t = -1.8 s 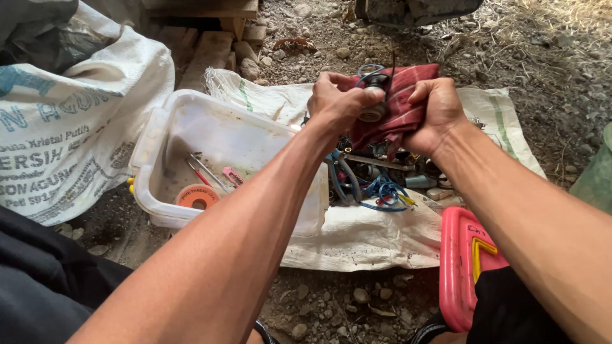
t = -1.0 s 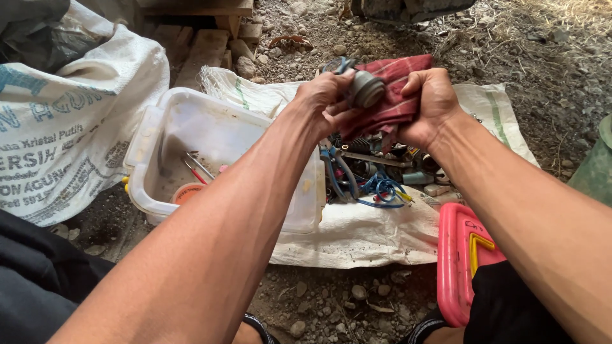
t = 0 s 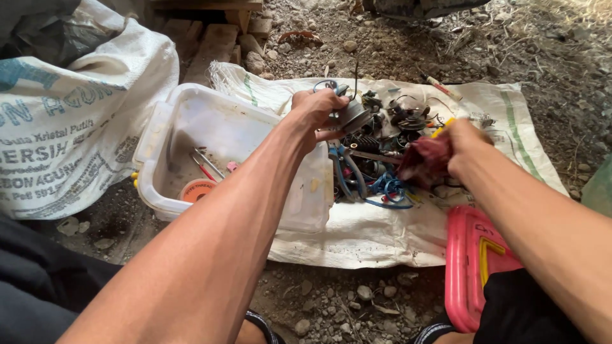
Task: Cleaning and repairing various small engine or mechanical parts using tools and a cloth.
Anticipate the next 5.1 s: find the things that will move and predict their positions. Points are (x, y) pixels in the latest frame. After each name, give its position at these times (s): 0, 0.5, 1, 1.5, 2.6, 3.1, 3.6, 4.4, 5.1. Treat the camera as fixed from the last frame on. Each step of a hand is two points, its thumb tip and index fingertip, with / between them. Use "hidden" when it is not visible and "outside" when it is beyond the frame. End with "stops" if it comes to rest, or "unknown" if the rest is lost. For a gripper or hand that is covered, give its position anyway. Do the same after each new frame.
small grey cylindrical motor with wires: (352, 115) (330, 120) (295, 151) (284, 167) (273, 170) (277, 172) (268, 157) stops
red checked cloth: (426, 161) (442, 167) stops
black finned electrical unit with wires: (368, 145) (368, 145) (368, 145) (368, 145) (368, 145) (368, 145) (368, 143) (368, 140) (381, 126)
left hand: (348, 101)/(343, 103) (329, 103)/(330, 102) (280, 135)/(278, 137) (267, 169)/(270, 173) (266, 170)/(260, 176) (267, 168)/(256, 170) (301, 117)/(298, 127) (352, 112)/(356, 107) (342, 95)/(343, 96)
right hand: (440, 138)/(429, 135) (338, 114)/(334, 109) (300, 146)/(295, 142) (288, 166)/(291, 163) (290, 183)/(273, 171) (290, 183)/(284, 175) (324, 139)/(319, 142) (370, 151)/(367, 125) (386, 117)/(395, 109)

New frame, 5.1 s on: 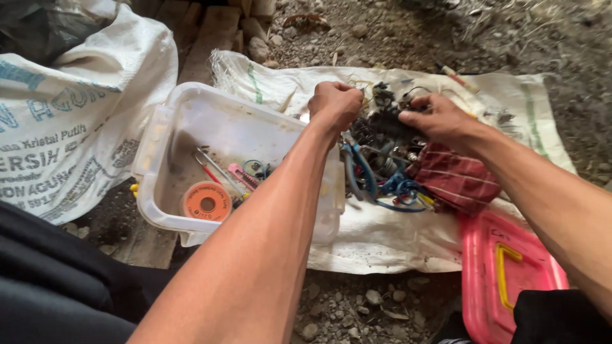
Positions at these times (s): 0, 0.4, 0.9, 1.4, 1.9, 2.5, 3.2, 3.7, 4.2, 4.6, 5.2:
black finned electrical unit with wires: (394, 124) (408, 126) (432, 38) (434, 31) (381, 26) (381, 28) (353, 52) (411, 112) (372, 122) (366, 133) (370, 138)
long tapered black plastic part: hidden hidden hidden hidden (433, 152) (436, 102) (461, 100) (472, 92) (490, 100) (463, 114) (461, 136)
left hand: (355, 96)/(356, 96) (374, 87)/(374, 82) (423, 59)/(386, 39) (433, 37)/(422, 61) (356, 9)/(377, 41) (368, 20)/(376, 36) (351, 39)/(360, 50) (437, 76)/(423, 46) (414, 85)/(397, 74) (410, 93)/(398, 86) (403, 100)/(389, 102)
right hand: (401, 118)/(411, 108) (413, 106)/(429, 91) (437, 7)/(446, 23) outside/(447, 0) (415, 73)/(409, 78) (407, 71)/(410, 79) (428, 48)/(425, 57) (451, 19)/(448, 32) (423, 65)/(430, 65) (403, 79)/(406, 83) (429, 101)/(422, 96)

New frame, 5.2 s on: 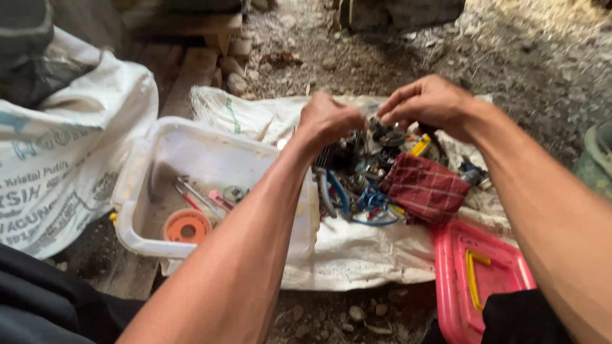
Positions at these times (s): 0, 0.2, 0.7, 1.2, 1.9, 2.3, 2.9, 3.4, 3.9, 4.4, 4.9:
black finned electrical unit with wires: (338, 155) (338, 157) (343, 161) (340, 160) (345, 169) (344, 172) (342, 177) hidden hidden hidden (370, 166)
long tapered black plastic part: (417, 148) (417, 155) (418, 170) hidden hidden (434, 184) (401, 155) (405, 174) (407, 164) (408, 153) (423, 156)
left hand: (364, 119)/(353, 122) (359, 122)/(348, 130) (375, 127)/(368, 123) (354, 125)/(359, 120) (361, 136)/(361, 128) (360, 143)/(364, 135) (346, 148)/(359, 135) (370, 139)/(360, 135) (374, 138)/(366, 135) (361, 132)/(364, 124) (388, 126)/(394, 118)
right hand: (387, 120)/(381, 115) (381, 118)/(373, 121) (376, 129)/(374, 128) (380, 144)/(379, 142) (373, 131)/(378, 137) (373, 142)/(374, 147) (378, 111)/(373, 114) (367, 141)/(368, 136) (374, 141)/(372, 141) (380, 136)/(375, 132) (399, 133)/(396, 128)

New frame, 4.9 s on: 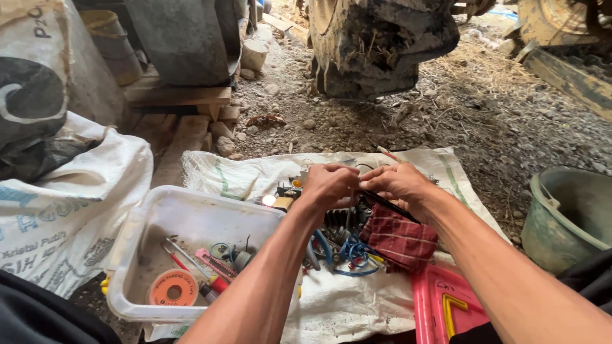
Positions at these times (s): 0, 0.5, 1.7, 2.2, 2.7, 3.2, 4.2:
black finned electrical unit with wires: (342, 218) hidden (330, 213) (333, 211) (330, 222) (320, 219) (329, 220)
long tapered black plastic part: (389, 205) (390, 214) (370, 200) (381, 215) (393, 223) (393, 209) (373, 214)
left hand: (353, 182)/(359, 174) (355, 189)/(360, 181) (339, 175)/(342, 175) (341, 174)/(334, 169) (331, 189)/(334, 182) (321, 189)/(324, 186) (329, 179)/(335, 174)
right hand: (365, 187)/(363, 182) (366, 189)/(361, 186) (350, 168)/(345, 164) (344, 176)/(347, 177) (347, 189)/(349, 196) (363, 208)/(355, 198) (343, 183)/(345, 188)

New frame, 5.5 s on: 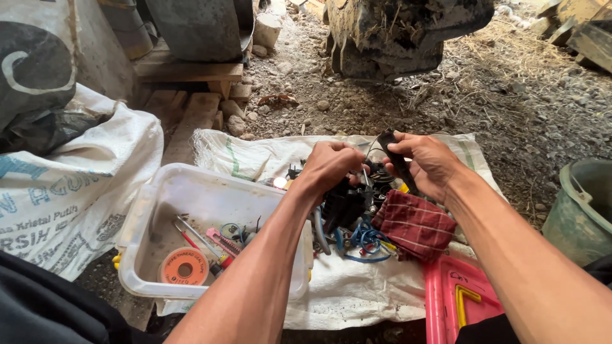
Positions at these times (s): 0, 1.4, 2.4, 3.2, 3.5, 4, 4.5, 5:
black finned electrical unit with wires: (342, 206) (341, 205) (346, 197) (339, 212) (339, 213) (344, 201) (349, 179) (361, 171)
long tapered black plastic part: (399, 162) (396, 170) (380, 169) (385, 180) (379, 172) (370, 158) (362, 146) (366, 143)
left hand: (358, 162)/(363, 161) (361, 160)/(355, 161) (360, 157)/(355, 157) (356, 172)/(350, 177) (361, 168)/(351, 176) (371, 151)/(353, 171) (334, 126)/(337, 144) (341, 121)/(340, 139)
right hand: (390, 146)/(387, 137) (388, 168)/(370, 157) (372, 155)/(370, 163) (367, 151)/(371, 163) (368, 160)/(366, 165) (373, 146)/(368, 152) (389, 142)/(383, 144) (392, 141)/(386, 141)

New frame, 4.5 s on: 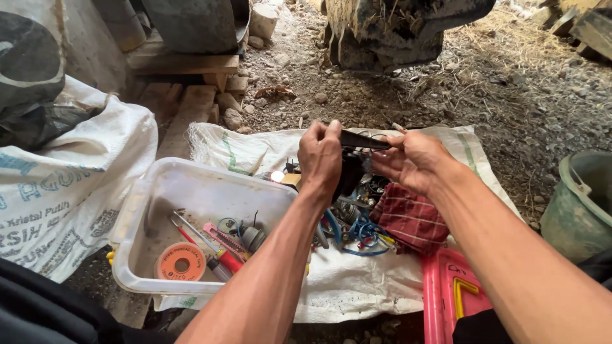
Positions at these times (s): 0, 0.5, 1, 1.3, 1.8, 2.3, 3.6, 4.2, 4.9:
black finned electrical unit with wires: (349, 174) (361, 167) (372, 159) (379, 159) (385, 169) (381, 165) (350, 175) (354, 169) (327, 152)
long tapered black plastic part: (361, 140) (367, 137) (379, 125) (380, 132) (381, 143) (381, 139) (404, 127) (404, 146) (405, 174)
left hand: (333, 120)/(337, 139) (341, 115)/(340, 133) (357, 112)/(352, 136) (367, 119)/(355, 141) (376, 127)/(367, 147) (373, 133)/(366, 151) (362, 140)/(356, 141) (354, 143)/(357, 139) (317, 133)/(324, 137)
right hand: (389, 137)/(383, 138) (393, 136)/(387, 135) (411, 135)/(393, 132) (417, 137)/(407, 132) (411, 120)/(408, 121) (399, 129)/(399, 116) (426, 122)/(431, 98) (364, 136)/(368, 117) (372, 154)/(356, 179)

